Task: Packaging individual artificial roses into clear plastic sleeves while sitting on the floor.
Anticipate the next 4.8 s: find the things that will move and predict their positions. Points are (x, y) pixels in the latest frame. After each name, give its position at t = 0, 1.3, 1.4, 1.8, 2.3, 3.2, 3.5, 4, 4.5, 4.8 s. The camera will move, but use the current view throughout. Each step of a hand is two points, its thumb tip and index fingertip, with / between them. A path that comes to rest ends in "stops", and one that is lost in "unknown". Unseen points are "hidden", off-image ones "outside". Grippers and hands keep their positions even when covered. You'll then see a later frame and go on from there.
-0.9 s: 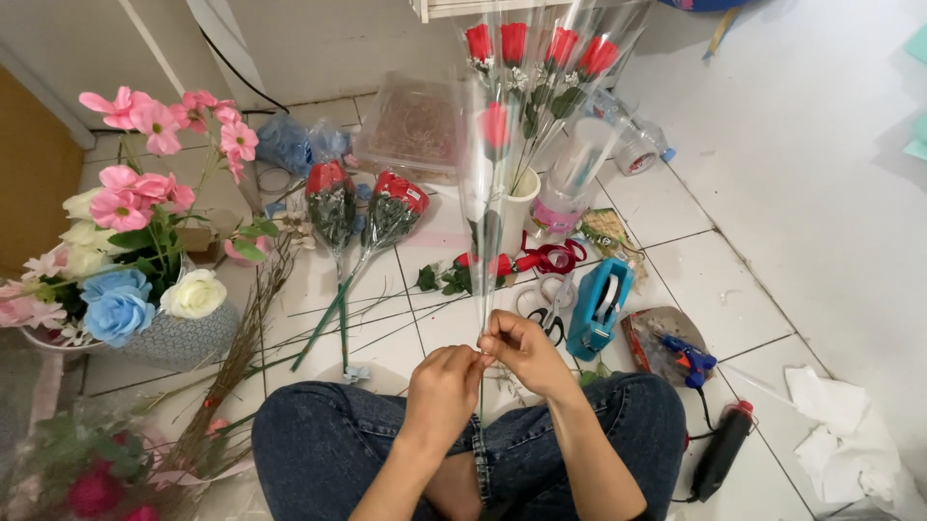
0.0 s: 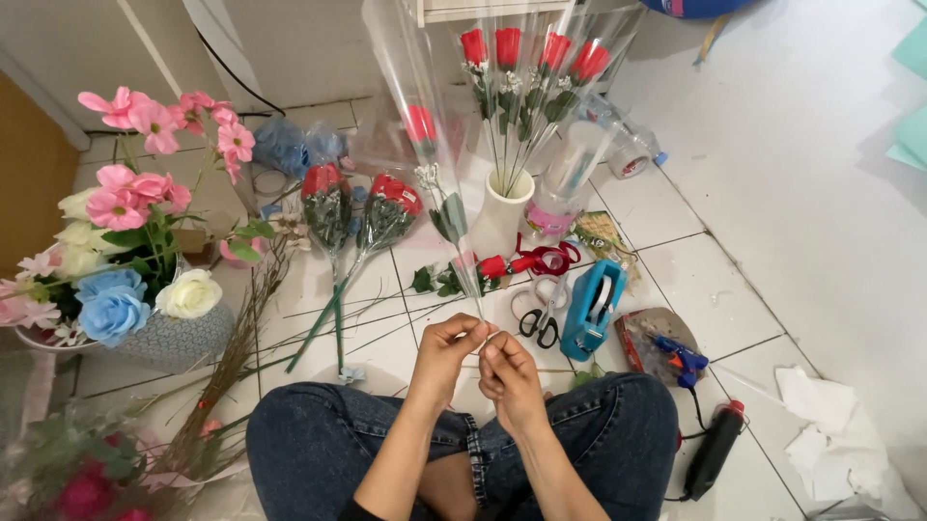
red artificial rose in clear plastic sleeve: (448, 214) (462, 212) (459, 215) (501, 212) (461, 248) (474, 269) (475, 273) (475, 280) (466, 284) (456, 289)
left hand: (488, 327)/(491, 332) (496, 325)/(510, 323) (506, 331)/(511, 322) (501, 323)/(513, 317) (511, 283)/(485, 305) (505, 291)/(487, 259) (496, 287)/(482, 258) (461, 268)/(457, 238) (447, 263)/(448, 247) (471, 307)/(445, 240)
right hand: (487, 346)/(490, 362) (496, 343)/(499, 341) (498, 342)/(507, 357) (499, 338)/(498, 353) (489, 341)/(479, 340) (487, 341)/(479, 343) (484, 343)/(478, 350) (478, 349)/(471, 354) (468, 356)/(463, 354) (470, 355)/(464, 353)

